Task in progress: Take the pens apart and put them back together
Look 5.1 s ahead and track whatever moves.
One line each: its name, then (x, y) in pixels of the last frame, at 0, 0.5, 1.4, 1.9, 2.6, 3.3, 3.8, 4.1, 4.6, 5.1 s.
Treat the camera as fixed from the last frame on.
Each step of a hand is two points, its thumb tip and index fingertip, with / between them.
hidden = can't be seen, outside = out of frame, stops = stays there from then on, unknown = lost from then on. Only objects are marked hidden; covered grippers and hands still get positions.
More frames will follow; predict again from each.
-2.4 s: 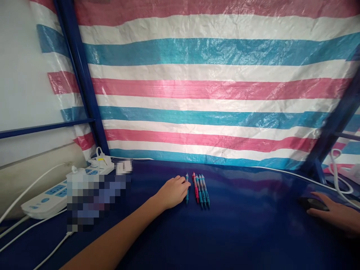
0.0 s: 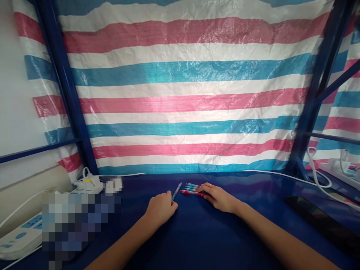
blue pen: (176, 192) (173, 185) (193, 208) (193, 205) (194, 208) stops
left hand: (171, 201)/(170, 203) (166, 192)/(166, 193) (180, 209)/(182, 210) (182, 207)/(185, 210) (189, 211)/(183, 214) (190, 210)/(184, 211) (189, 214)/(184, 217) stops
right hand: (205, 196)/(196, 193) (208, 195)/(200, 193) (211, 196)/(201, 195) (201, 208)/(201, 208) (200, 208)/(204, 216) (199, 208)/(206, 223) (199, 214)/(209, 218) (202, 207)/(207, 214) (204, 214)/(204, 211) (202, 213)/(201, 211)

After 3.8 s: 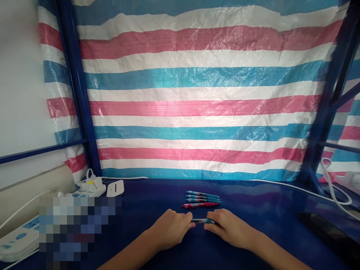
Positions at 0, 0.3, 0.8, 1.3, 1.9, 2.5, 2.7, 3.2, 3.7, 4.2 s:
blue pen: (200, 221) (199, 219) (202, 220) (200, 220) (201, 221) (199, 224) (203, 223) (202, 222) (208, 220) (207, 220)
left hand: (192, 225)/(186, 228) (193, 227)/(187, 226) (193, 226)/(188, 227) (192, 225)/(187, 226) (193, 225)/(188, 227) (192, 225)/(189, 229) (192, 227)/(192, 228) (192, 227)/(191, 228) (189, 226)/(188, 226) (188, 234)/(182, 228)
right hand: (204, 226)/(214, 232) (207, 219)/(212, 227) (209, 226)/(209, 224) (207, 226)/(205, 223) (210, 226)/(206, 221) (206, 227)/(204, 227) (212, 226)/(206, 225) (209, 223)/(209, 228) (220, 221)/(221, 228) (217, 219)/(221, 228)

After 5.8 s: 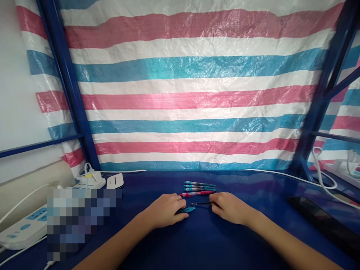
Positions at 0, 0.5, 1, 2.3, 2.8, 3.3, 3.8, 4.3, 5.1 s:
blue pen: (204, 204) (204, 203) (204, 203) (206, 203) (207, 207) (206, 206) (204, 214) (204, 214) (201, 215)
blue pen grip section: (190, 209) (187, 209) (187, 209) (187, 209) (192, 208) (191, 208) (195, 218) (201, 217) hidden
left hand: (186, 217)/(181, 213) (181, 203)/(174, 207) (175, 209)/(175, 210) (174, 198)/(168, 204) (189, 215)/(186, 213) (189, 212)/(188, 211) (192, 222)/(190, 222) (195, 222)/(197, 223) (197, 219)/(195, 219)
right hand: (213, 203)/(214, 209) (214, 203)/(215, 209) (214, 204)/(215, 209) (215, 203)/(217, 210) (217, 205)/(219, 212) (216, 202)/(218, 212) (213, 212)/(215, 220) (206, 218)/(205, 216) (203, 217)/(206, 219)

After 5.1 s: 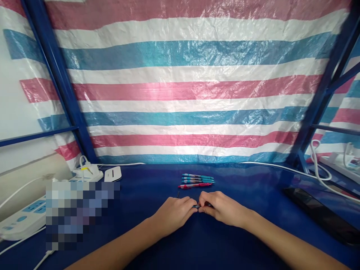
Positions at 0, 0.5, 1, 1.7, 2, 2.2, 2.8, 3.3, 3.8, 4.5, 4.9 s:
blue pen: (199, 206) (198, 202) (199, 200) (197, 201) (198, 198) (197, 198) (196, 200) (196, 200) (194, 200) (195, 197) (196, 197)
left hand: (194, 210)/(193, 210) (192, 205)/(191, 204) (190, 204)/(189, 203) (190, 204)/(189, 202) (190, 202)/(188, 201) (190, 202)/(188, 201) (191, 204)/(188, 203) (189, 203)/(187, 203) (188, 203)/(188, 202) (189, 198)/(186, 198) (190, 199)/(186, 199)
right hand: (200, 209)/(203, 211) (204, 205)/(207, 208) (202, 206)/(202, 203) (204, 201)/(206, 205) (207, 200)/(205, 200) (205, 201)/(205, 203) (202, 200)/(204, 204) (201, 204)/(197, 200) (201, 201)/(198, 205) (202, 200)/(207, 206) (199, 199)/(213, 207)

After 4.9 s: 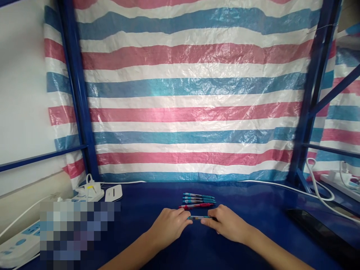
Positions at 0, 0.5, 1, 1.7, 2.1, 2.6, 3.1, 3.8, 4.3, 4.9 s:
blue pen: (197, 218) (198, 218) (199, 216) (197, 218) (196, 218) (198, 216) (197, 216) (198, 218) (211, 192) (222, 212)
left hand: (192, 220)/(188, 220) (193, 220)/(189, 220) (189, 221)/(186, 221) (191, 223)/(185, 222) (189, 227)/(184, 225) (189, 222)/(185, 223) (191, 220)/(186, 221) (193, 221)/(188, 219) (177, 205)/(177, 209) (181, 218)/(176, 221)
right hand: (201, 220)/(215, 230) (201, 217)/(216, 228) (203, 220)/(209, 224) (204, 216)/(211, 224) (202, 220)/(209, 226) (204, 218)/(207, 220) (204, 219)/(210, 226) (203, 222)/(213, 233) (216, 198)/(220, 206) (218, 222)/(232, 234)

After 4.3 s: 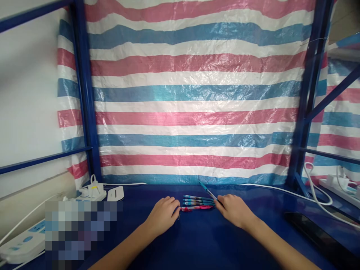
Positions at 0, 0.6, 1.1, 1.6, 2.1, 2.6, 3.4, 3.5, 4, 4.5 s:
blue pen: (210, 194) (220, 212) (219, 214) (223, 219) (226, 220) (227, 219) (220, 201) (220, 203) (220, 199) (220, 199)
left hand: (178, 206)/(178, 210) (181, 219)/(176, 222) (180, 218)/(176, 223) (179, 218)/(175, 224) (177, 216)/(174, 222) (177, 217)/(172, 222) (176, 217)/(171, 225) (176, 216)/(171, 223) stops
right hand: (216, 200)/(220, 208) (218, 224)/(231, 236) (215, 213)/(223, 219) (217, 209)/(222, 213) (219, 207)/(225, 213) (222, 206)/(227, 208) (219, 199)/(220, 202) (217, 202)/(216, 203) (211, 212)/(209, 213) (216, 219)/(212, 220)

